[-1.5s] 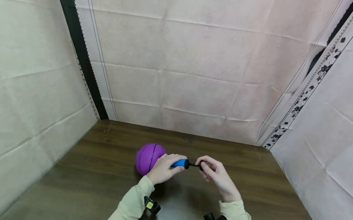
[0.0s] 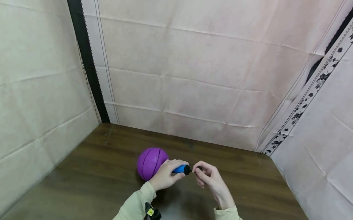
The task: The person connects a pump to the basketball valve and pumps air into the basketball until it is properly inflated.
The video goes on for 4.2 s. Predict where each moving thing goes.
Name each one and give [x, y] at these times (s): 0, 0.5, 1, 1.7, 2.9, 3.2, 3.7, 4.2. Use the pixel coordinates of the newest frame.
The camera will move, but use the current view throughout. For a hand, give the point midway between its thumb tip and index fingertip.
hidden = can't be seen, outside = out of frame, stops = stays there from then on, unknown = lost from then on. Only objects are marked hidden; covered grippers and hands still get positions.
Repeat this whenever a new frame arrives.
purple basketball: [151, 163] [146, 161] [146, 162] [150, 164] [144, 161] stops
blue hand pump: [180, 169] [176, 165] [176, 168] [179, 170] [177, 165] [177, 166] [174, 163] [176, 166]
left hand: [187, 169] [181, 166] [183, 168] [186, 170] [182, 165] [184, 167] [179, 163] [182, 166]
right hand: [193, 171] [202, 169] [187, 168] [190, 170] [202, 166] [188, 165] [204, 165] [194, 166]

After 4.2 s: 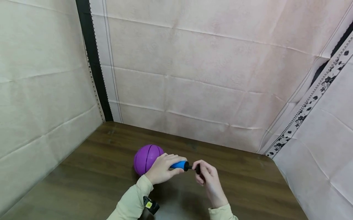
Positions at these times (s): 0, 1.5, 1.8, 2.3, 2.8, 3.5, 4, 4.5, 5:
right hand: [197, 165] [196, 165] [214, 165] [193, 166] [202, 167] [207, 164] [189, 165] [201, 163] [205, 164]

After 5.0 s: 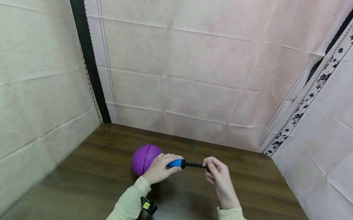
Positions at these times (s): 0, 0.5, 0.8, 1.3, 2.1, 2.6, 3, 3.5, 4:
right hand: [203, 163] [189, 165] [202, 163] [188, 165] [191, 165] [191, 164] [198, 163] [187, 163] [202, 160]

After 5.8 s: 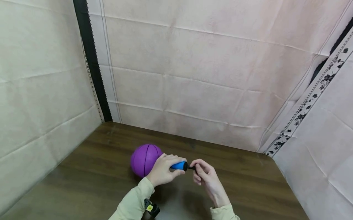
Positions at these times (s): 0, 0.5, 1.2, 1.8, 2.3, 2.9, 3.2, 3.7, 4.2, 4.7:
right hand: [192, 165] [209, 165] [188, 164] [202, 164] [191, 164] [205, 165] [188, 166] [207, 164] [190, 165] [194, 163]

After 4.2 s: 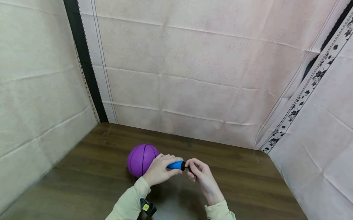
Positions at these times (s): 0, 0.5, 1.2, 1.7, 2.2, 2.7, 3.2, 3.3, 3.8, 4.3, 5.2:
left hand: [182, 166] [178, 162] [177, 159] [181, 163] [178, 161] [182, 164] [177, 161] [178, 161] [178, 163] [179, 163] [172, 158]
right hand: [187, 164] [191, 162] [198, 157] [184, 161] [202, 158] [186, 162] [199, 158] [194, 159] [193, 160] [188, 160] [180, 163]

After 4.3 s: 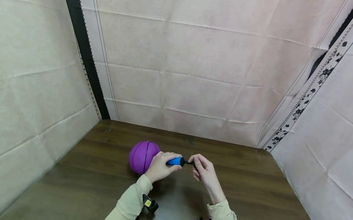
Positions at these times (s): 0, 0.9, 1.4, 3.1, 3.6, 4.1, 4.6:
blue hand pump: [174, 161] [177, 162] [176, 163] [223, 157] [205, 167] [194, 177] hidden
left hand: [181, 162] [174, 156] [163, 158] [152, 149] [150, 147] [148, 147] unknown
right hand: [190, 159] [182, 162] [180, 164] [228, 157] [209, 166] [201, 179] unknown

